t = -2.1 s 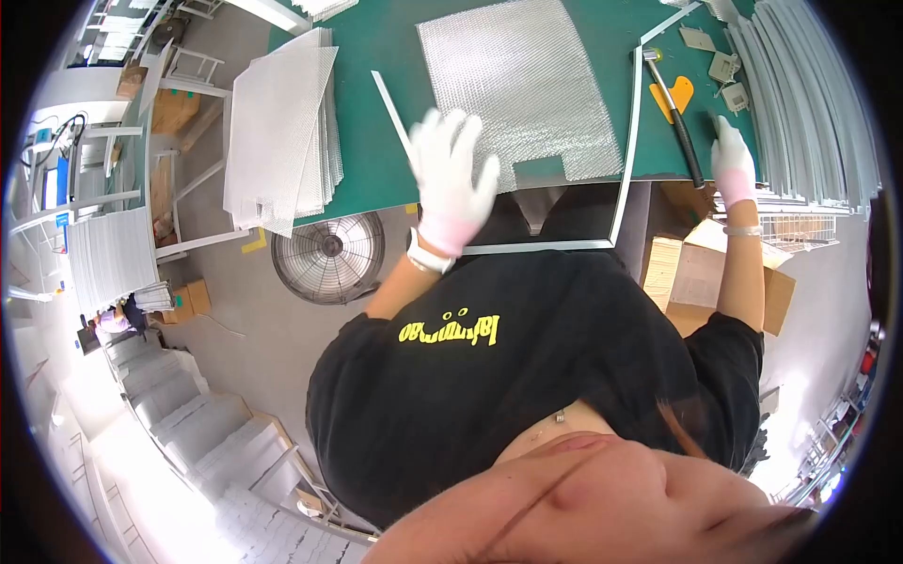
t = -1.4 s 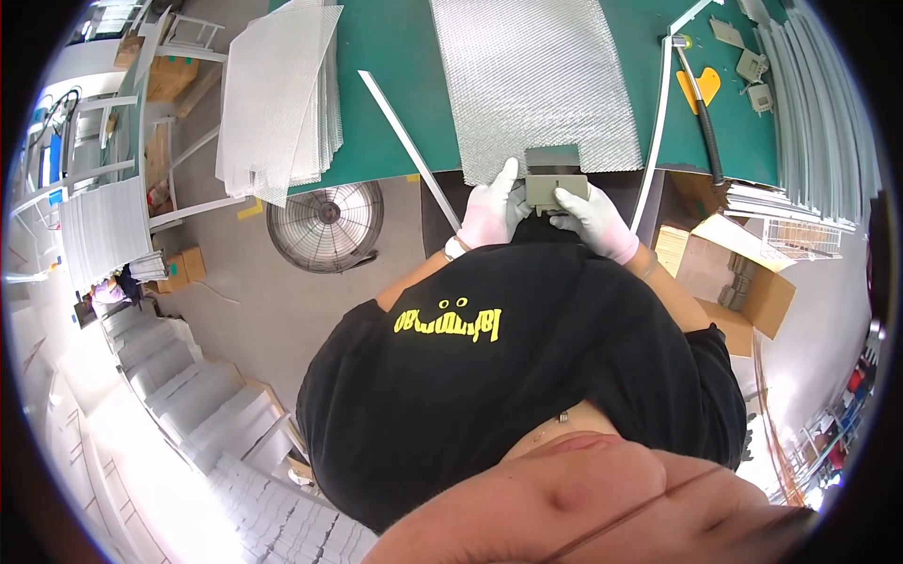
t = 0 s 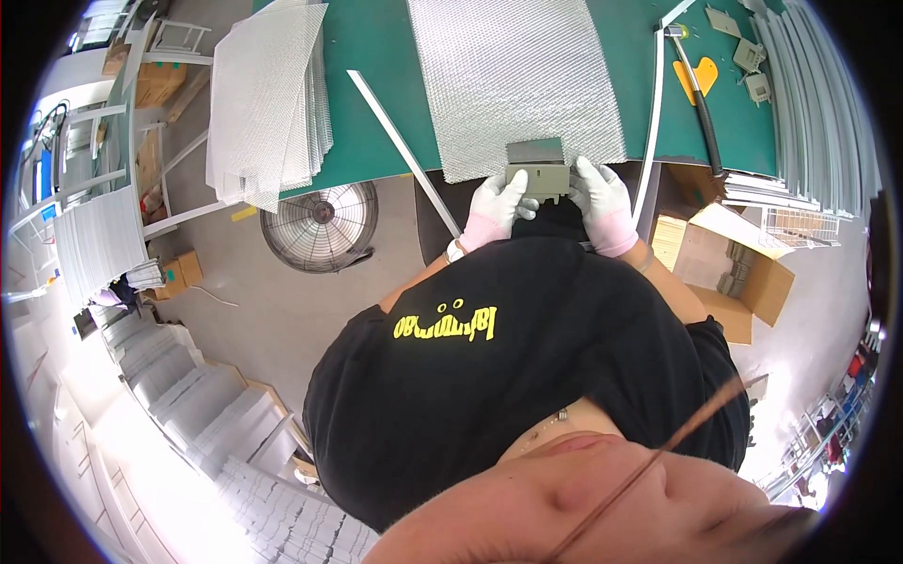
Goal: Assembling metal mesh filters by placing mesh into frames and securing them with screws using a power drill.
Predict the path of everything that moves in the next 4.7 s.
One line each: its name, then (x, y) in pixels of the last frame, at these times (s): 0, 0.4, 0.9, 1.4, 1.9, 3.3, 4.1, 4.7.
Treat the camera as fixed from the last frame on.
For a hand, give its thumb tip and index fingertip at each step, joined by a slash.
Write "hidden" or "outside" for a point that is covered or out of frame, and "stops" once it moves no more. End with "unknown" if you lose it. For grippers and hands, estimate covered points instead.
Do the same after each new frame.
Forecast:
notched metal mesh panel: (514, 78) (514, 78) (516, 68) (533, 94) (529, 99) (533, 91) (540, 54) (540, 54)
grey plastic latch: (538, 179) (535, 178) (541, 175) (579, 183) (578, 185) (576, 178) (534, 114) (534, 114)
left hand: (519, 169)/(529, 176) (513, 170)/(524, 175) (548, 128)/(550, 86) (579, 150)/(589, 105) (578, 150)/(586, 106) (571, 155)/(586, 113) (580, 148)/(601, 154) (556, 172)/(570, 181)
right hand: (582, 159)/(575, 162) (580, 158)/(570, 164) (542, 172)/(526, 189) (597, 168)/(579, 163) (582, 169)/(572, 167) (586, 152)/(561, 166) (623, 161)/(632, 118) (613, 165)/(614, 124)

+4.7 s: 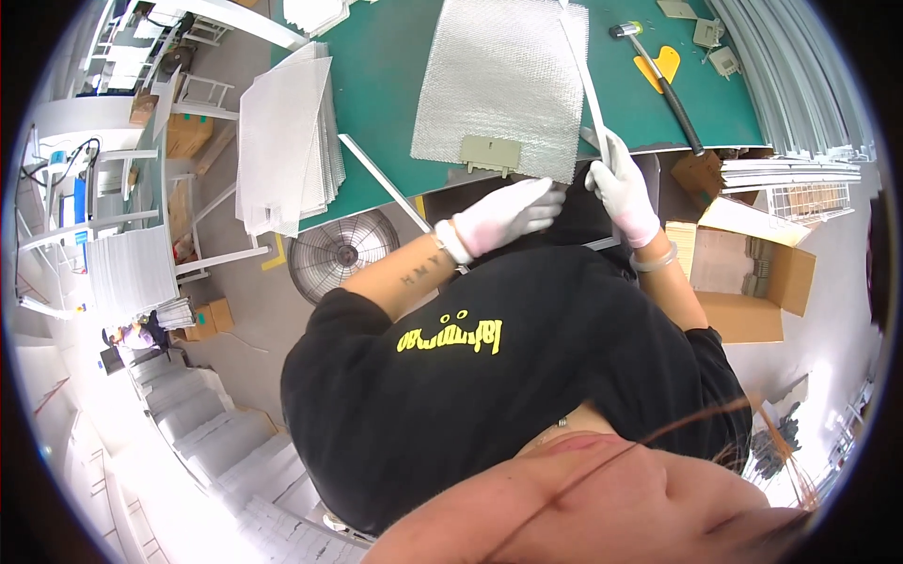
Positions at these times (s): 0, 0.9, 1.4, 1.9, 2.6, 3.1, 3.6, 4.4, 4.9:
notched metal mesh panel: (501, 82) (487, 33) (487, 37) (486, 43) (475, 44) (517, 12) (374, 18) outside outside
aluminium filter frame: (604, 148) (610, 159) (613, 160) (615, 161) (628, 169) (650, 178) (643, 231) (500, 129) (513, 118)
grey plastic latch: (490, 152) (494, 77) (495, 82) (499, 92) (505, 85) (548, 72) (457, 156) outside (507, 81)
left hand: (544, 181)/(563, 192) (562, 63)/(570, 60) (574, 70)/(583, 62) (600, 97)/(597, 88) (402, 105)/(421, 80) (467, 96)/(424, 59) (348, 214)/(323, 183) (360, 25)/(347, 13) (413, 80)/(398, 44)
right hand: (598, 167)/(593, 130) (611, 185)/(607, 154) (609, 186)/(613, 152) (613, 156)/(608, 127) (587, 73)/(570, 63) (641, 81)/(620, 52) (584, 124)/(561, 70) outside/(641, 1) (617, 35)/outside

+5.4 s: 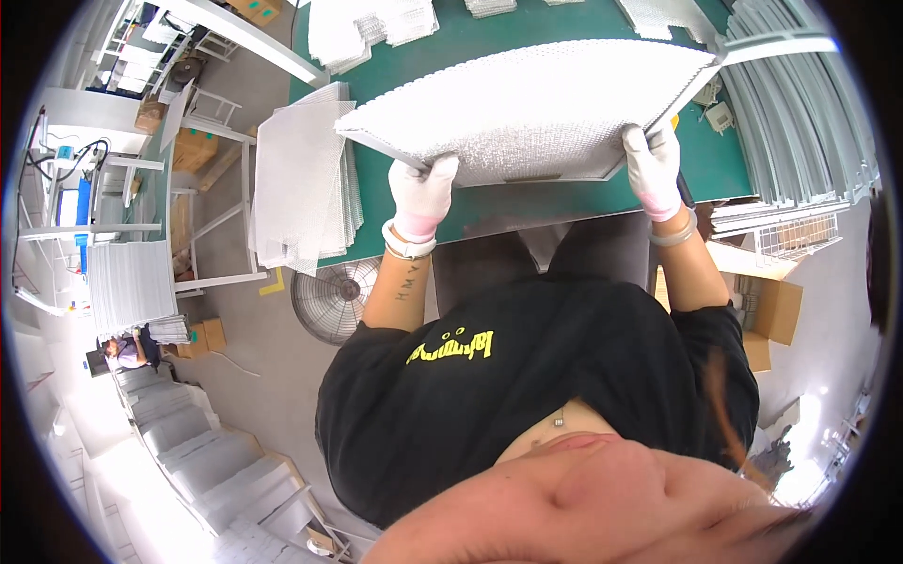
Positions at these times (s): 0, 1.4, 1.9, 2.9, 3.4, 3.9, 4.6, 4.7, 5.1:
notched metal mesh panel: (525, 120) (564, 290) (557, 275) (523, 105) (525, 102) (524, 103) (527, 110) (523, 112) (507, 115)
aluminium filter frame: (529, 178) (564, 290) (557, 275) (523, 111) (525, 109) (524, 103) (527, 110) (523, 112) (507, 115)
grey plastic latch: (533, 178) (535, 185) (533, 174) (531, 170) (528, 167) (526, 165) (528, 171) (525, 174) (514, 177)
left hand: (450, 152)/(443, 130) (481, 220)/(501, 193) (471, 244)/(484, 217) (476, 190)/(462, 175) (472, 180)/(448, 184) (386, 83)/(385, 64) (410, 84)/(400, 76) (413, 70)/(401, 58) (416, 78)/(335, 60)
right hand: (626, 124)/(624, 99) (683, 345)/(695, 321) (703, 321)/(704, 294) (677, 56)/(675, 36) (688, 66)/(673, 60) (651, 48)/(686, 10) (650, 48)/(608, 19) (640, 52)/(592, 22) (571, 74)/(512, 23)

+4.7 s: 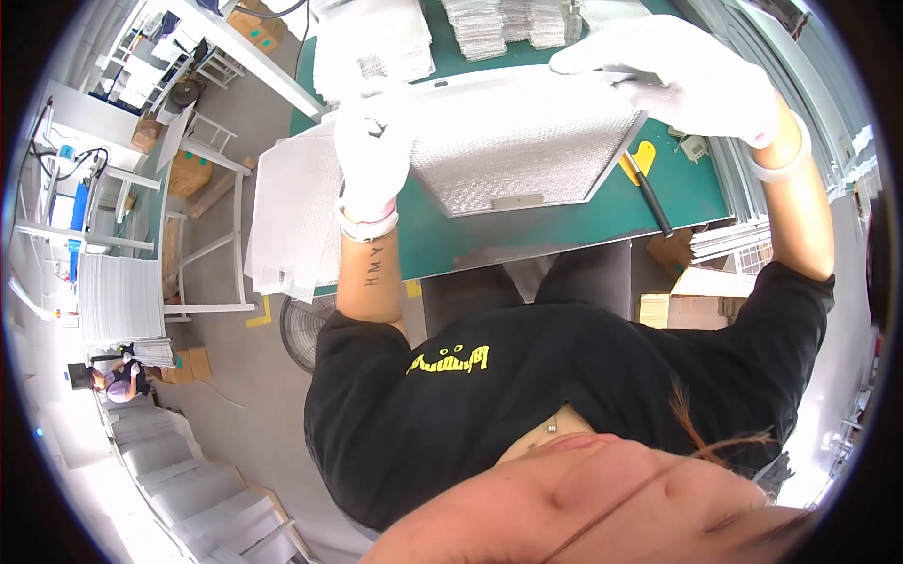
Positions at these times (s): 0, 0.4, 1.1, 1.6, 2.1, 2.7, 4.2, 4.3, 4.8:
notched metal mesh panel: (515, 147) (501, 149) (499, 143) (507, 154) (522, 137) (518, 146) (490, 142) (501, 141) (486, 112)
aluminium filter frame: (515, 147) (501, 149) (499, 143) (507, 154) (522, 137) (518, 146) (490, 142) (501, 141) (486, 112)
yellow plastic scraper: (638, 161) (638, 161) (638, 161) (638, 161) (638, 161) (636, 166) hidden (490, 212) (651, 168)
left hand: (418, 108)/(408, 96) (421, 114)/(351, 92) (395, 99)/(367, 79) (374, 124)/(350, 102) (354, 131)/(341, 115) (338, 142)/(328, 123) (405, 69)/(390, 44) (410, 77)/(388, 52) (549, 85)/(571, 51)
right hand: (617, 90)/(575, 66) (557, 113)/(508, 68) (538, 80)/(480, 63) (525, 101)/(462, 78) (681, 75)/(669, 45) (641, 185)/(648, 165) (479, 217)/(478, 206) (510, 210)/(506, 200) (658, 184)/(670, 162)

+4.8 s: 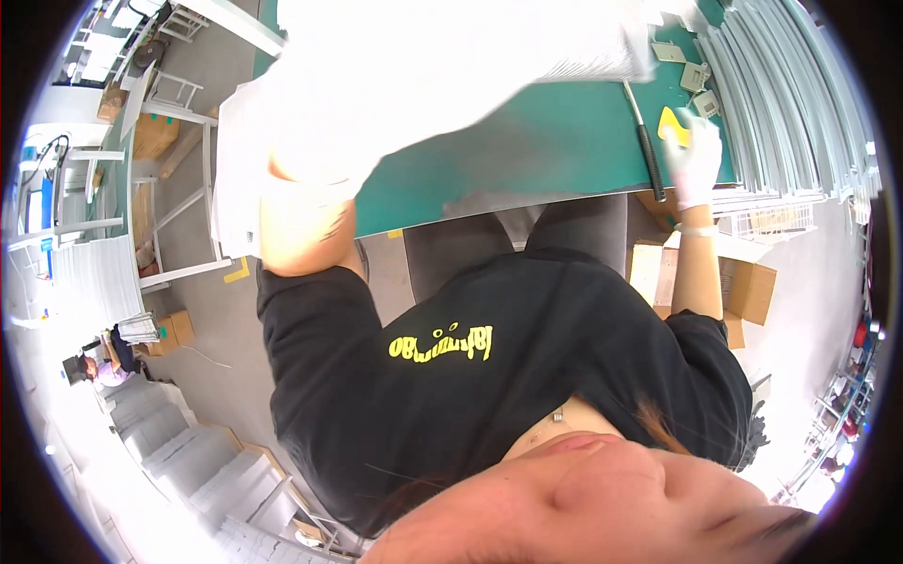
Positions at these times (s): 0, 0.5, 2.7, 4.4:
notched metal mesh panel: (522, 35) (455, 46) (462, 33) (510, 174)
aluminium filter frame: (522, 35) (455, 46) (462, 33) (510, 174)
grey plastic latch: hidden hidden (382, 36) (464, 113)
black-handled mallet: (643, 135) (736, 134) (656, 138) (656, 138)
left hand: (610, 17)/outside (607, 55)/(610, 41) (632, 42)/(627, 39) (460, 130)/(447, 114)
right hand: (677, 147)/(693, 127) (732, 179)/(740, 130) unknown

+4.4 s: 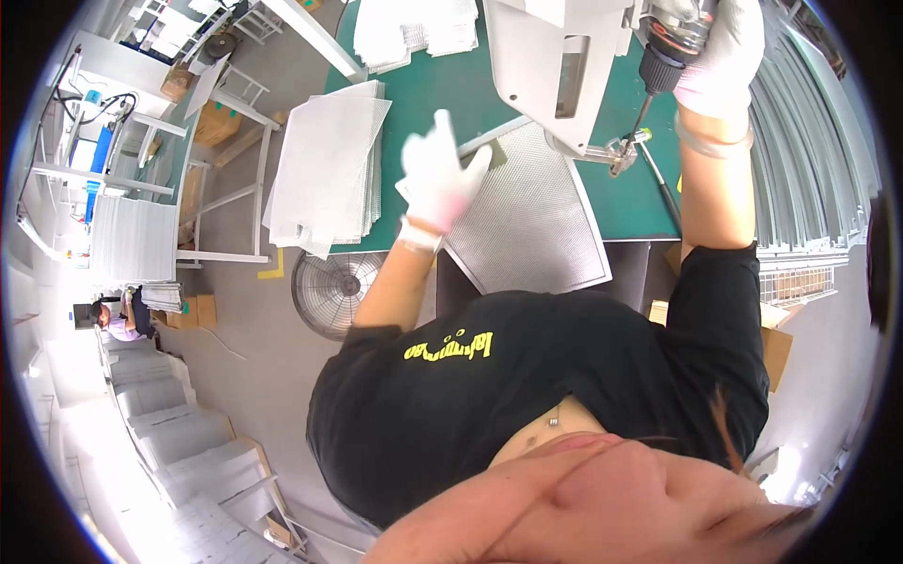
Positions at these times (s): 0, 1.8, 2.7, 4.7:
notched metal mesh panel: (525, 211) (617, 282) (627, 292) hidden
aluminium filter frame: (525, 211) (616, 258) (626, 279) hidden
power drill with screw feeder: (614, 49) (641, 99) (627, 132) outside
thin notched metal mesh sheet: (325, 169) (325, 169) (325, 169) (271, 118)
left hand: (483, 170)/(472, 154) (591, 257)/(600, 226) (602, 274)/(611, 242) (243, 230)/(236, 206)
right hand: outside (783, 23)/(732, 27) (719, 100)/(652, 76) (859, 227)/(870, 205)

